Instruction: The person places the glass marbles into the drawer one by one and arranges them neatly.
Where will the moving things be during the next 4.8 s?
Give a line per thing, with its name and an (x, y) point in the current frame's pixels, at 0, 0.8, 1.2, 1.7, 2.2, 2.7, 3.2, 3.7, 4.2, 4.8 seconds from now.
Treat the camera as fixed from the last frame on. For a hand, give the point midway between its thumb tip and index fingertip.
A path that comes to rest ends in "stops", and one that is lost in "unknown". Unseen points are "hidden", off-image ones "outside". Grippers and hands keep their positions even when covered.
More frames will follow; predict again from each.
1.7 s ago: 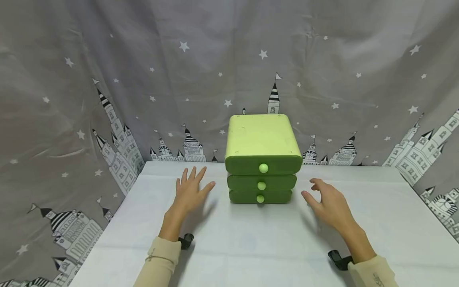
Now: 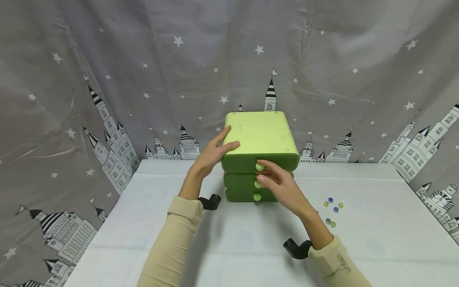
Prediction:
green top drawer with round knob: (260, 163) (260, 163) (260, 164) (261, 170) (262, 177) stops
right hand: (248, 169) (248, 166) (249, 167) (251, 180) (253, 197) (253, 206) (251, 207) (255, 207) (267, 218) (287, 224)

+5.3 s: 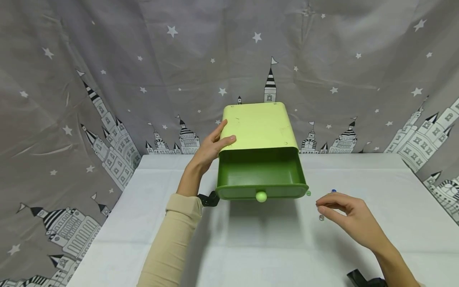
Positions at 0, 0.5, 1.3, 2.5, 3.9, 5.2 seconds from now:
right hand: (308, 207) (330, 193) (335, 188) (336, 195) stops

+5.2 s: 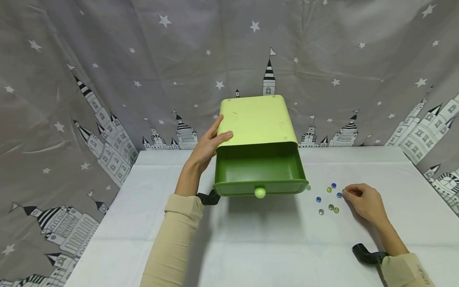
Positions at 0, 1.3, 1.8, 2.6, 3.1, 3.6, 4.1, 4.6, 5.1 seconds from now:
yellow-green glass marble: (344, 191) (346, 190) (350, 187) (349, 185) (344, 184) (341, 184) (336, 182) (333, 179) (317, 174)
right hand: (336, 192) (338, 190) (341, 188) (339, 185) (334, 186) (331, 185) (326, 184) (322, 181) (308, 179)

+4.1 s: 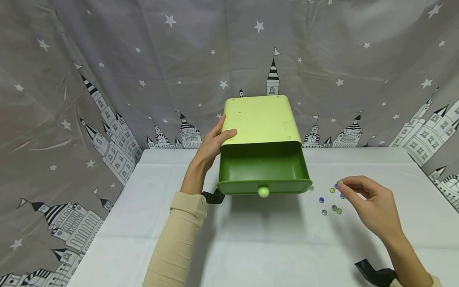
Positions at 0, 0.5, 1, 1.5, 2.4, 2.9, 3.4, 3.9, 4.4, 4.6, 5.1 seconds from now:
yellow-green glass marble: (340, 183) (336, 179) (321, 174) (308, 167) (294, 165) hidden hidden hidden hidden hidden hidden
right hand: (329, 184) (326, 181) (312, 178) (297, 171) (285, 168) (285, 169) (285, 171) (298, 172) (320, 171) (328, 172) (339, 180)

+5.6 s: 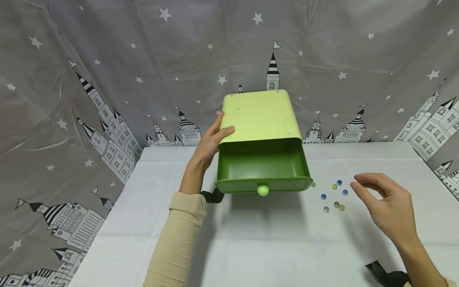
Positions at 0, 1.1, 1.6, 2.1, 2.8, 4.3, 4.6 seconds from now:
right hand: (344, 181) (345, 182) (339, 182) (337, 187) stops

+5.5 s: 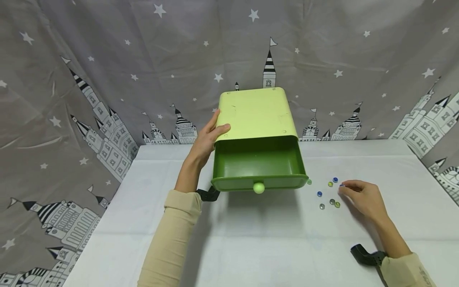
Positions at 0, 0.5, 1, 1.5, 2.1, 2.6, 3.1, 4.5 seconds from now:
blue glass marble: (342, 185) (344, 181) (348, 178) (347, 176) (337, 179) (321, 170) (290, 162) hidden
right hand: (331, 185) (335, 181) (338, 178) (337, 177) (327, 181) (311, 173) (281, 164) (277, 161)

